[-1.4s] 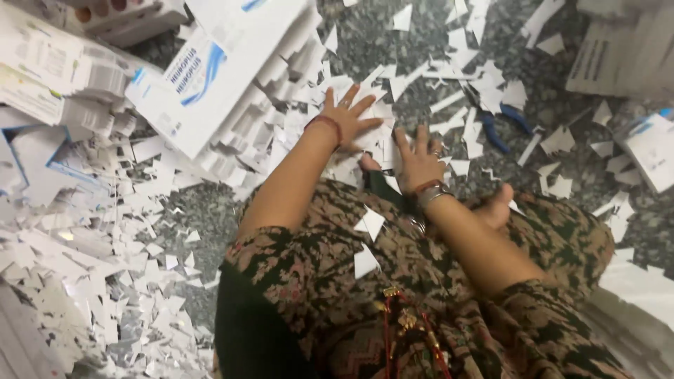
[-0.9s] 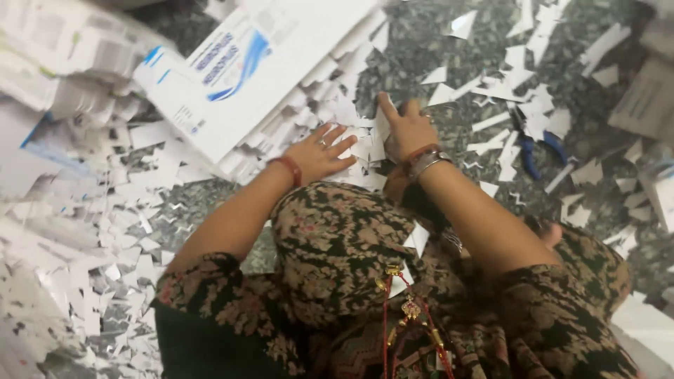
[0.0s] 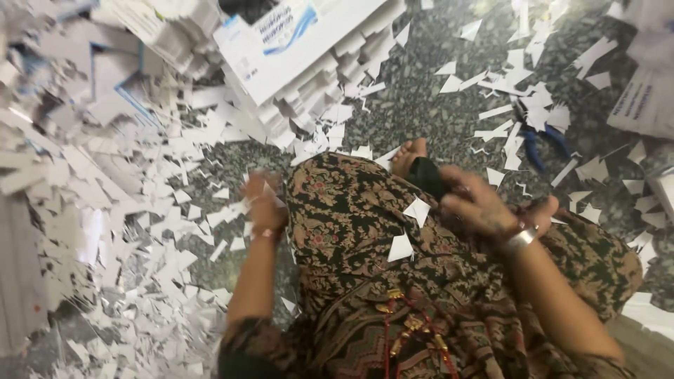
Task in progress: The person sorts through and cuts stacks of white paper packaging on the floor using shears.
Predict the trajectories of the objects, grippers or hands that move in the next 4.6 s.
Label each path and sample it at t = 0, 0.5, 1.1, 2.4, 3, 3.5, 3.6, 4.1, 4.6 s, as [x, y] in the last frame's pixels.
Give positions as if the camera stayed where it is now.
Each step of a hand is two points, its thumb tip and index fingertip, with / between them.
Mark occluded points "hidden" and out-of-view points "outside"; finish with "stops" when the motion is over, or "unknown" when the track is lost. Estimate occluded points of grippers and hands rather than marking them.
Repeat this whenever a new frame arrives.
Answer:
stack of white and blue flat cartons: [311, 55] [311, 55] [311, 55] outside outside [568, 6] [544, 16] [464, 97] [468, 94]
left hand: [278, 196]/[269, 189] [241, 155]/[206, 147] [339, 52]/outside [354, 41]/outside [383, 53]/[340, 15] [391, 50]/outside [416, 61]/outside [422, 104]/[426, 48] [411, 92]/[432, 43]
right hand: [442, 200]/[438, 171] [420, 185]/[419, 157] [462, 165]/[472, 130] [371, 49]/[366, 51] [394, 47]/[394, 45] [559, 70]/[608, 34] [562, 95]/[610, 54] [487, 132]/[505, 76] [490, 123]/[503, 70]

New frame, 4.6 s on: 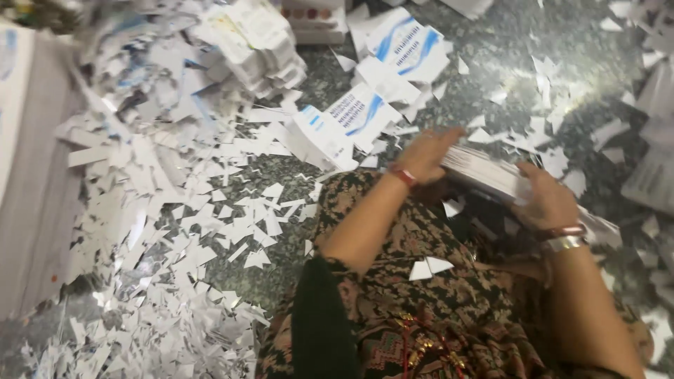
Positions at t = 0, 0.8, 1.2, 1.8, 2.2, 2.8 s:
stack of white and blue flat cartons: [490, 177] [469, 177] [469, 172] [501, 195] [482, 182] [477, 195]
left hand: [440, 166]/[462, 130] [295, 120]/[218, 82] [268, 13]/outside [456, 181]/[474, 172] [447, 190]/[472, 151] [443, 206]/[472, 158]
right hand: [507, 204]/[521, 161] [495, 208]/[514, 175] [495, 205]/[515, 174] [584, 223]/[615, 206] [580, 205]/[582, 192] [482, 218]/[498, 185]

